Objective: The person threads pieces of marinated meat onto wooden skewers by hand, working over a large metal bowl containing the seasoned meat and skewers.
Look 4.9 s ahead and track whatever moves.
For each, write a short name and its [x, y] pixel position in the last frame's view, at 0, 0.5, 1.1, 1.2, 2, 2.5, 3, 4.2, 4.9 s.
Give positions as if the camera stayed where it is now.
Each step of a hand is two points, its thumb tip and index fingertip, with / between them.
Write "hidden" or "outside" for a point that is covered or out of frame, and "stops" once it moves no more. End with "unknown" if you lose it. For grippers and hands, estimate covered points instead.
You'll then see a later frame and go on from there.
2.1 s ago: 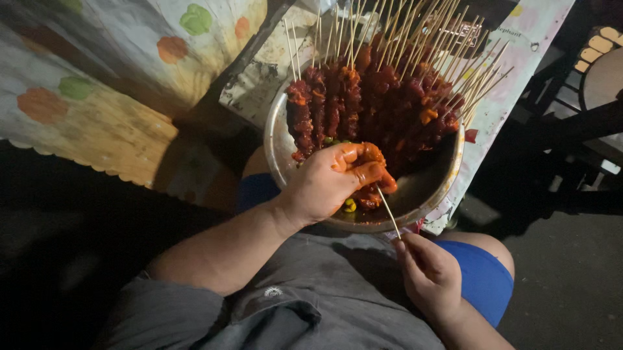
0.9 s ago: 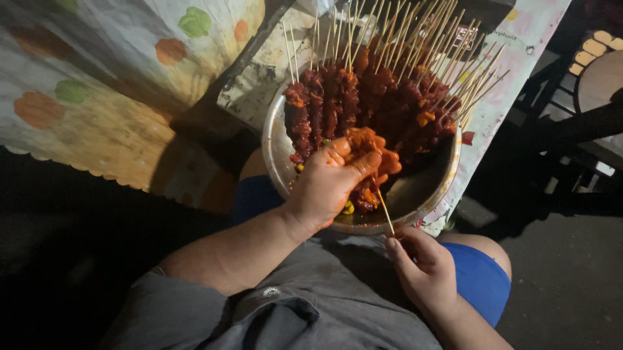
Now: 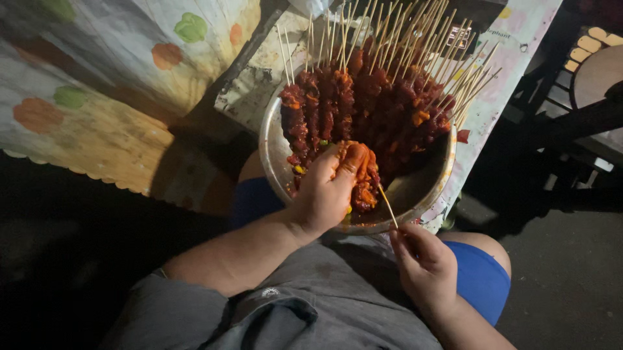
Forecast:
wooden skewer: [382, 192] [380, 189] [380, 190] [380, 191] [380, 192] [385, 188] [376, 197] [399, 185] [390, 187]
orange-red marinated meat piece: [369, 165] [370, 171] [369, 163] [370, 162] [374, 171] [375, 165] [362, 171] [392, 161] [383, 165]
left hand: [358, 159]/[366, 159] [370, 165]/[380, 186] [361, 148]/[375, 150] [363, 148]/[377, 151] [374, 165]/[387, 167] [350, 143]/[361, 134] [345, 134]/[349, 124] [351, 147]/[359, 127] [372, 176]/[357, 173]
right hand: [394, 238]/[397, 228] [392, 235]/[393, 228] [390, 237]/[390, 232] [390, 237]/[390, 229] [392, 241]/[387, 236] [402, 236]/[393, 231] [398, 244]/[393, 238] [413, 237]/[406, 231] [404, 238]/[398, 231]

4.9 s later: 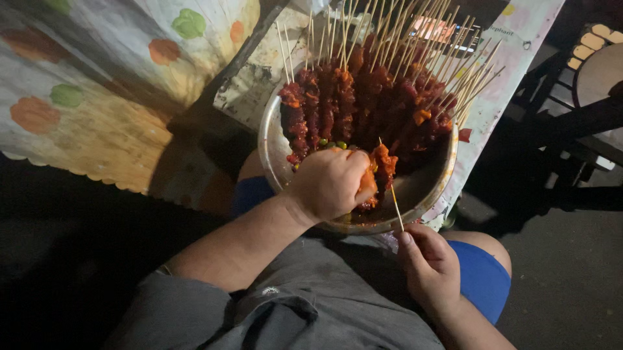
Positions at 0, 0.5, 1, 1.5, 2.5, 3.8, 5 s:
wooden skewer: [391, 187] [389, 185] [383, 189] [388, 187] [388, 181] [410, 183] [387, 190]
orange-red marinated meat piece: [385, 164] [382, 164] [374, 169] [381, 165] [393, 188] [402, 159] [378, 158]
left hand: [374, 176]/[359, 173] [375, 188]/[363, 183] [348, 155]/[342, 146] [353, 128]/[384, 135] [392, 157]/[399, 188] [368, 154]/[375, 141] [364, 128]/[376, 115]
right hand: [405, 238]/[399, 231] [401, 237]/[396, 230] [401, 238]/[395, 232] [402, 237]/[398, 228] [398, 233]/[391, 230] [419, 237]/[412, 233] [402, 240]/[398, 233]

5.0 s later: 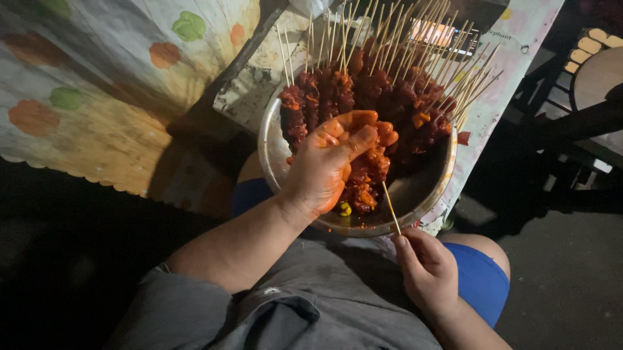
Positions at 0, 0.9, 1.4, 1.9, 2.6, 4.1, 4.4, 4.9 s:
wooden skewer: [386, 192] [387, 188] [402, 188] [401, 187] [390, 191] [390, 179] [394, 181] [396, 190]
orange-red marinated meat piece: [378, 161] [376, 154] [395, 156] [396, 163] [386, 167] [394, 183] [395, 181] [389, 160]
left hand: [364, 132]/[375, 118] [356, 129]/[376, 137] [400, 192]/[405, 186] [381, 156]/[393, 137] [380, 178]/[371, 173] [393, 163]/[409, 182] [410, 197]/[415, 181] [383, 165]/[392, 144]

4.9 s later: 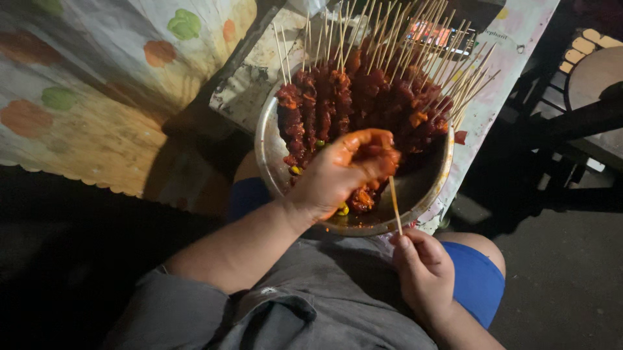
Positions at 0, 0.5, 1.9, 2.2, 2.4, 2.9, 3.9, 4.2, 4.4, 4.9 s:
wooden skewer: [393, 190] [402, 188] [381, 194] [382, 193] [383, 192] [384, 195] [387, 194] [394, 179] stops
orange-red marinated meat piece: [386, 160] [395, 162] [376, 169] [375, 172] [375, 168] [378, 174] [388, 176] [396, 188] [391, 182] [389, 188]
left hand: [380, 166]/[388, 144] [370, 169]/[384, 155] [374, 144]/[390, 145] [371, 146]/[392, 145] [364, 136]/[385, 129] [370, 137]/[389, 145] [383, 157]/[399, 180] [392, 182]/[403, 162] [400, 190]/[406, 181] [378, 169]/[384, 144]
right hand: [403, 242]/[396, 240] [412, 240]/[404, 238] [395, 243]/[391, 240] [398, 243]/[392, 240] [398, 244]/[392, 239] [402, 242]/[397, 237] [398, 245]/[391, 242] [400, 231]/[393, 231] [399, 230]/[393, 230] [402, 230]/[395, 225]

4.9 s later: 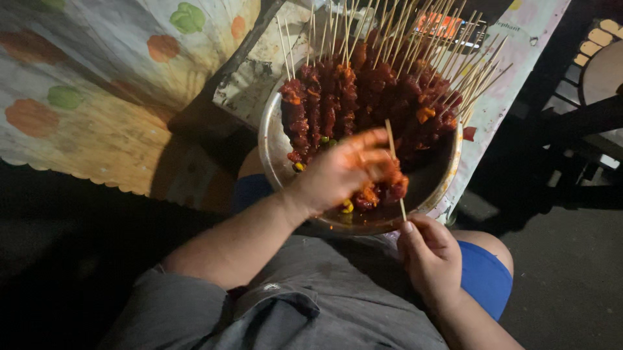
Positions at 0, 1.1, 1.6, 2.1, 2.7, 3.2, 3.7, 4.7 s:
wooden skewer: [397, 173] [398, 176] [397, 175] [394, 176] [391, 178] [378, 185] stops
orange-red marinated meat piece: [395, 185] [398, 184] [397, 182] [394, 183] [392, 184] [381, 194] [381, 197] [379, 199]
dark red marinated meat piece: hidden hidden [326, 160] [332, 152] [339, 148] [330, 118] [332, 116] [346, 136]
left hand: [384, 166]/[391, 140] [329, 183]/[330, 179] [336, 159]/[339, 147] [337, 145]/[345, 147] [343, 156]/[360, 138] [336, 126]/[345, 117] [338, 120]/[344, 112] [338, 119]/[355, 133]
right hand: [407, 227]/[401, 222] [411, 224]/[400, 224] [410, 224]/[400, 224] [409, 226]/[400, 226] [407, 228]/[397, 228] [398, 236]/[390, 233] stops

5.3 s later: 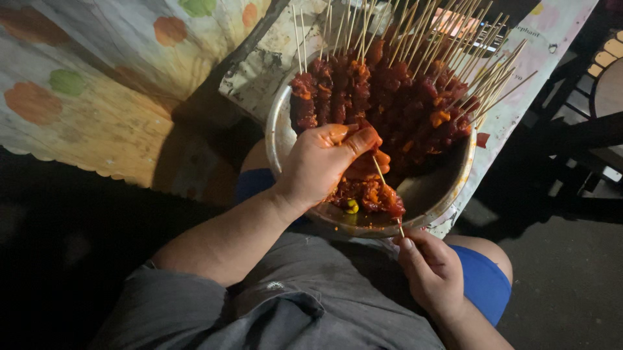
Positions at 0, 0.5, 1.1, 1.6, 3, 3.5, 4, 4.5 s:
wooden skewer: [386, 192] [389, 194] [398, 191] [398, 184] [380, 187] [381, 189] stops
dark red marinated meat piece: [367, 139] [375, 151] [398, 178] [395, 174] [378, 180] [377, 180] [374, 186] [377, 188]
left hand: [366, 135]/[379, 144] [375, 145]/[390, 155] [389, 185]/[391, 169] [316, 167]/[316, 163] [346, 143]/[358, 128] [344, 133]/[360, 123] [355, 134]/[365, 123] [351, 127]/[356, 120]

